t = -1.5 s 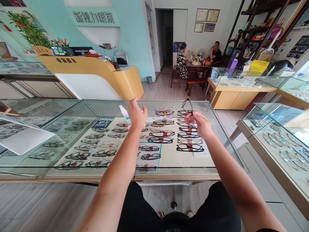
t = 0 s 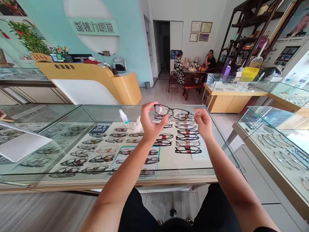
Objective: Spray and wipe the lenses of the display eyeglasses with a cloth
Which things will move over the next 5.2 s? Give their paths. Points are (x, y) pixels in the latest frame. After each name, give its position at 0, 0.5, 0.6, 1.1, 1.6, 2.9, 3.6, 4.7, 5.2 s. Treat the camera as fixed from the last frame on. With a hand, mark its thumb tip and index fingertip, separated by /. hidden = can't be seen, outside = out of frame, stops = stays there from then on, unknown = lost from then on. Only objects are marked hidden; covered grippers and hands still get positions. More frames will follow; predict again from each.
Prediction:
black eyeglasses with red tag: (171, 112) (179, 78) (177, 80) (178, 81) (179, 81) (183, 83) (180, 80) stops
left hand: (167, 115)/(157, 104) (174, 87)/(156, 65) (172, 87)/(155, 68) (172, 89)/(157, 72) (175, 90)/(159, 71) (179, 90)/(163, 75) (176, 88)/(159, 70) (175, 86)/(157, 68) (177, 88)/(158, 71)
right hand: (197, 111)/(196, 118) (224, 71)/(216, 82) (200, 86)/(207, 73) (190, 93)/(196, 77) (193, 91)/(196, 77) (196, 91)/(200, 79) (193, 90)/(199, 76) (193, 89)/(196, 74) (192, 89)/(196, 74)

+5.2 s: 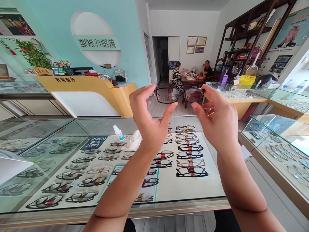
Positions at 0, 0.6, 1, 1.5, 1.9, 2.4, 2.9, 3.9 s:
left hand: (178, 103)/(155, 86) (176, 104)/(154, 84) (176, 104)/(155, 85) (177, 105)/(156, 83) (180, 106)/(158, 82) (179, 113)/(162, 87) (177, 105)/(161, 87) (180, 109)/(156, 85)

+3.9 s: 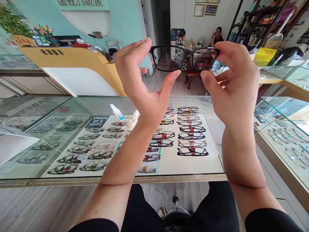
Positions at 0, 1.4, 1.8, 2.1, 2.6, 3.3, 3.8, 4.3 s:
black eyeglasses with red tag: (186, 58) (177, 50) (182, 60) (189, 66) (191, 84) (186, 84) (180, 73) (176, 96)
left hand: (183, 81)/(149, 42) (172, 73)/(126, 19) (174, 76)/(157, 48) (179, 79)/(166, 54) (187, 88)/(184, 60) (185, 87)/(178, 55) (184, 80)/(181, 88) (173, 97)/(173, 98)
right hand: (203, 75)/(209, 46) (223, 53)/(219, 49) (221, 59)/(211, 56) (228, 61)/(214, 53) (198, 86)/(194, 89) (189, 86)/(188, 90) (184, 85)/(179, 85) (185, 92)/(194, 105)

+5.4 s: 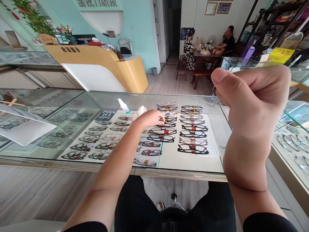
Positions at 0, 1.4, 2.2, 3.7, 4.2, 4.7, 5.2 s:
black eyeglasses with yellow tag: (169, 118) (178, 109) (176, 106) (182, 110) (166, 101) (176, 106) (181, 106)
left hand: (163, 124)/(163, 124) (177, 109)/(177, 109) (174, 108)/(173, 109) (182, 116)/(180, 115) (168, 102)/(167, 104) (179, 113)/(175, 111) (180, 115)/(174, 110)
right hand: (210, 71)/(257, 107) (198, 95)/(209, 114) (174, 114)/(178, 118) (185, 112)/(191, 99) (188, 112)/(186, 115) (176, 119)/(175, 111) (176, 118)/(176, 117)

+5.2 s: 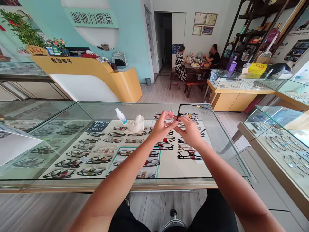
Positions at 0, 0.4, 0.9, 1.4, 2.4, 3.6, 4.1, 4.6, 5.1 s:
black eyeglasses with yellow tag: (179, 114) (185, 112) (184, 113) (179, 117) (181, 116) (182, 116) (182, 116) (182, 116) (185, 112)
small white spray bottle: (121, 117) (121, 117) (121, 117) (121, 117) (121, 117) (121, 117) (121, 117) (120, 118) (150, 117)
left hand: (179, 122)/(172, 118) (174, 119)/(174, 117) (179, 124)/(180, 124) (177, 133)/(175, 132) (180, 127)/(174, 126) (112, 99)/(115, 106) unknown
right hand: (174, 125)/(175, 124) (177, 121)/(179, 118) (179, 122)/(179, 119) (177, 129)/(178, 128) (176, 125)/(178, 124) (176, 124)/(178, 122) (176, 124)/(178, 122) (176, 124)/(178, 123) (179, 120)/(179, 120)

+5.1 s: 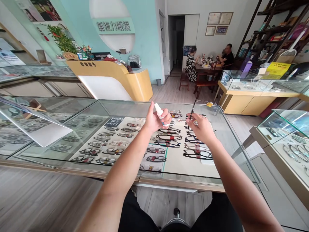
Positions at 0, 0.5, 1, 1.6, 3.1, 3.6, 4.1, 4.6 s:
black eyeglasses with yellow tag: (193, 111) (187, 117) (184, 119) (181, 121) (186, 116) stops
small white spray bottle: (160, 113) (165, 117) (166, 117) (172, 120) (130, 112) (131, 113) stops
left hand: (154, 99)/(160, 117) (159, 100)/(164, 121) (161, 102)/(167, 120) (174, 112)/(174, 122) (135, 107)/(136, 109) (135, 110)/(134, 111) (133, 105)/(133, 105) (152, 115)/(152, 116)
right hand: (187, 119)/(187, 120) (183, 122)/(183, 124) (182, 122)/(180, 126) (180, 124)/(175, 129) (186, 117)/(180, 120) stops

